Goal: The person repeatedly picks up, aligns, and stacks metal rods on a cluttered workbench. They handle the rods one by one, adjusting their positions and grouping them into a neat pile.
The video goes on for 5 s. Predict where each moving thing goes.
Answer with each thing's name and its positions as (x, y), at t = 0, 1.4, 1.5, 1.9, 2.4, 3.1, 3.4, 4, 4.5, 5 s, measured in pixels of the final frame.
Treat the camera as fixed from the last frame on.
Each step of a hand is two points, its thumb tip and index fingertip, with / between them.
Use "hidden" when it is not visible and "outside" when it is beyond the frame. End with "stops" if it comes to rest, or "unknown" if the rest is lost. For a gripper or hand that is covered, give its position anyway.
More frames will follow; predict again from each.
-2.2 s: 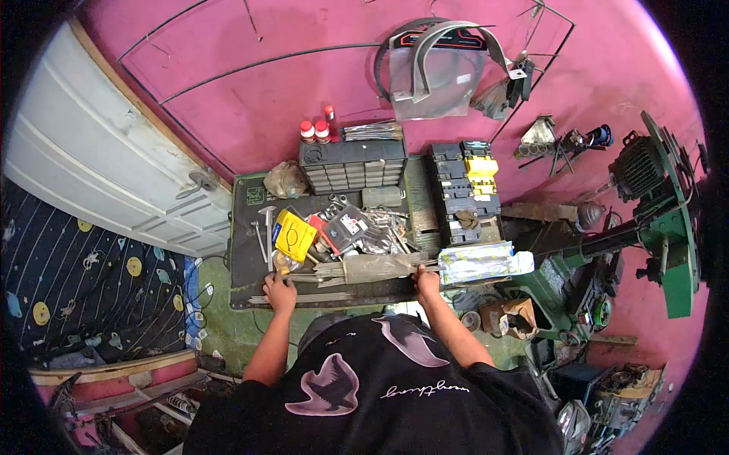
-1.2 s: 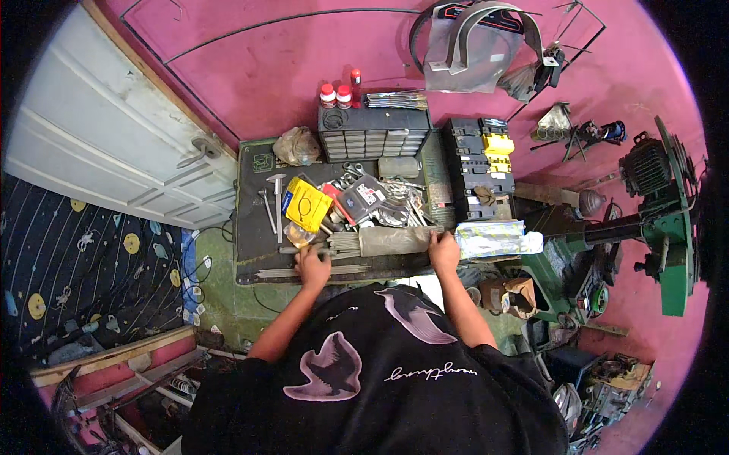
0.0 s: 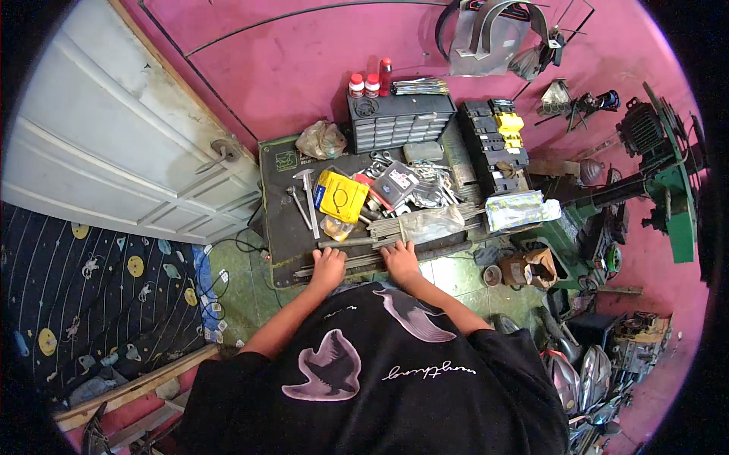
bunch of thin metal rods: hidden (358, 262) (357, 262) (358, 260) (359, 260) (359, 256) (362, 241) (351, 250) (374, 243) (514, 217)
left hand: (342, 268)/(343, 260) (344, 267)/(346, 261) (343, 266)/(345, 262) (343, 263)/(344, 260) (344, 264)/(342, 262) (343, 262)/(344, 259) (341, 252)/(342, 247) (357, 253)/(361, 243) (369, 250)/(373, 245) (429, 233)/(437, 226)
right hand: (387, 258)/(386, 253) (380, 258)/(378, 253) (380, 258)/(380, 255) (377, 256)/(376, 252) (379, 255)/(379, 253) (382, 251)/(380, 247) (396, 242)/(391, 229) (358, 256)/(353, 243) (392, 235)/(390, 232) (553, 218)/(547, 216)

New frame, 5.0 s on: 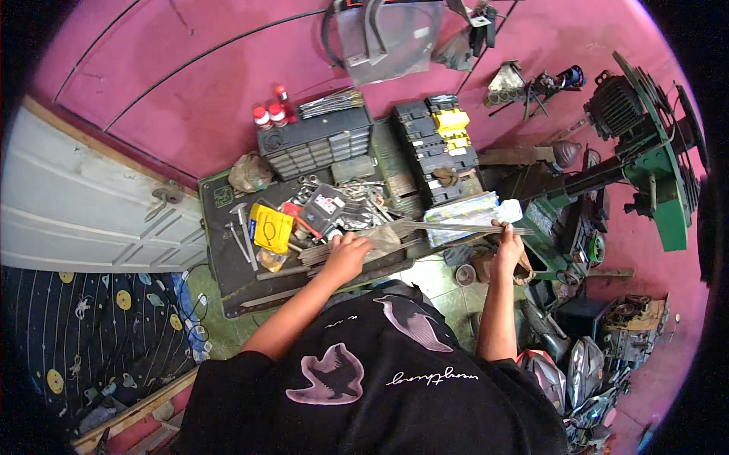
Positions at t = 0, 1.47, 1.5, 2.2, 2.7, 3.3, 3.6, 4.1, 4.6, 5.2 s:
bunch of thin metal rods: (461, 227) (367, 239) (361, 241) hidden hidden hidden hidden hidden hidden hidden
bunch of thin metal rods: hidden hidden hidden hidden (298, 288) (298, 288) (298, 287) (296, 288) (297, 288) (289, 273)
left hand: (363, 255)/(371, 248) (322, 263)/(318, 251) (314, 268)/(310, 256) (284, 290)/(285, 289) (286, 293)/(285, 290) (286, 293)/(284, 290) (286, 294)/(285, 289) (285, 294)/(284, 290) (284, 294)/(282, 293) (274, 286)/(275, 281)
right hand: (507, 224)/(500, 222) (397, 220)/(397, 231) (403, 220)/(401, 232) (317, 283)/(314, 279) (315, 285)/(316, 281) (313, 283)/(313, 279) (315, 283)/(315, 280) (311, 284)/(312, 281) (311, 283)/(312, 279) (311, 268)/(309, 260)

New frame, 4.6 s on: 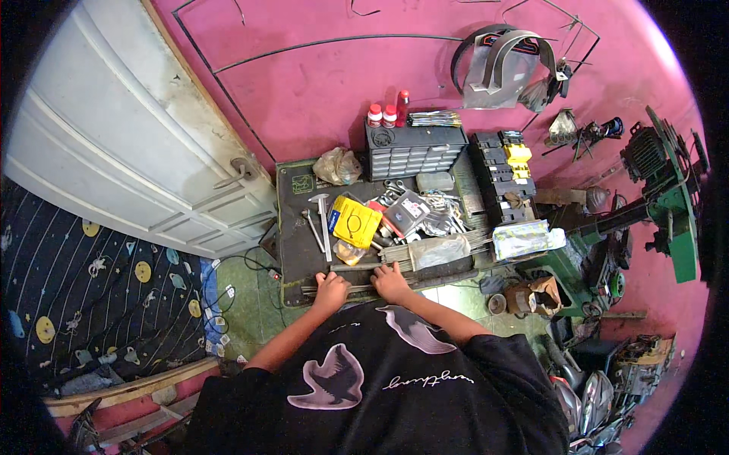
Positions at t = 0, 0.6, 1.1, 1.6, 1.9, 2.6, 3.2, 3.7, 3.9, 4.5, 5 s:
bunch of thin metal rods: (361, 287) (368, 267) (367, 268) (457, 247) (514, 247) (455, 245) hidden hidden hidden hidden hidden
left hand: (347, 291)/(345, 290) (344, 279)/(346, 275) (368, 278)/(371, 270) (399, 269)/(400, 265) (449, 251)/(456, 245) (455, 240)/(456, 239) (385, 275)/(385, 266) (347, 292)/(345, 291) stops
right hand: (377, 283)/(377, 281) (398, 262)/(396, 255) (382, 266)/(379, 260) (513, 233)/(503, 235) (554, 248)/(547, 247) (466, 237)/(459, 239) (439, 255)/(440, 251) (388, 284)/(389, 283) (389, 282)/(389, 279) stops

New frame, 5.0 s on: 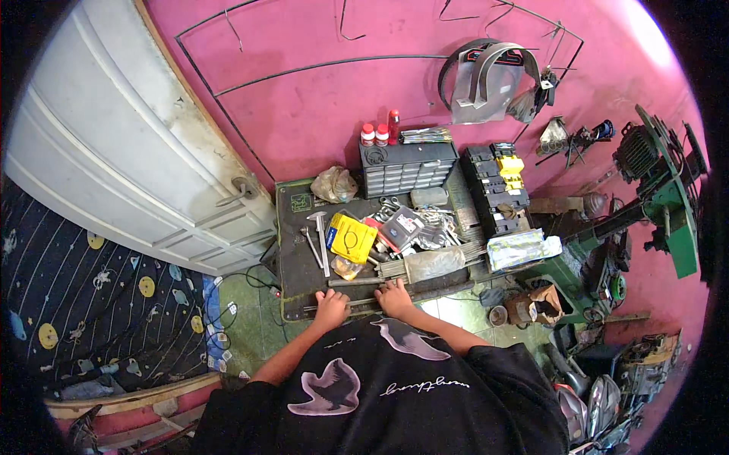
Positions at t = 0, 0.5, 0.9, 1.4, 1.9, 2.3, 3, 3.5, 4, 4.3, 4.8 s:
bunch of thin metal rods: (362, 301) (361, 301) (361, 299) (362, 301) (363, 298) (356, 286) (355, 283) (352, 283) (362, 278) (359, 281) (368, 284)
left hand: (348, 306)/(346, 304) (344, 304)/(344, 303) (344, 303)/(343, 303) (347, 305)/(344, 301) (346, 303)/(345, 304) (336, 293)/(337, 292) (359, 289)/(366, 280) (360, 291)/(363, 278) (366, 284)/(369, 269) (368, 287)/(370, 272) (370, 289)/(374, 278)
right hand: (381, 297)/(381, 294) (380, 295)/(384, 295) (379, 294)/(381, 292) (381, 296)/(382, 292) (384, 295)/(384, 292) (395, 282)/(394, 278) (362, 282)/(356, 272) (355, 286)/(350, 272) (364, 282)/(360, 269) (363, 285)/(358, 276) (375, 287)/(373, 279)

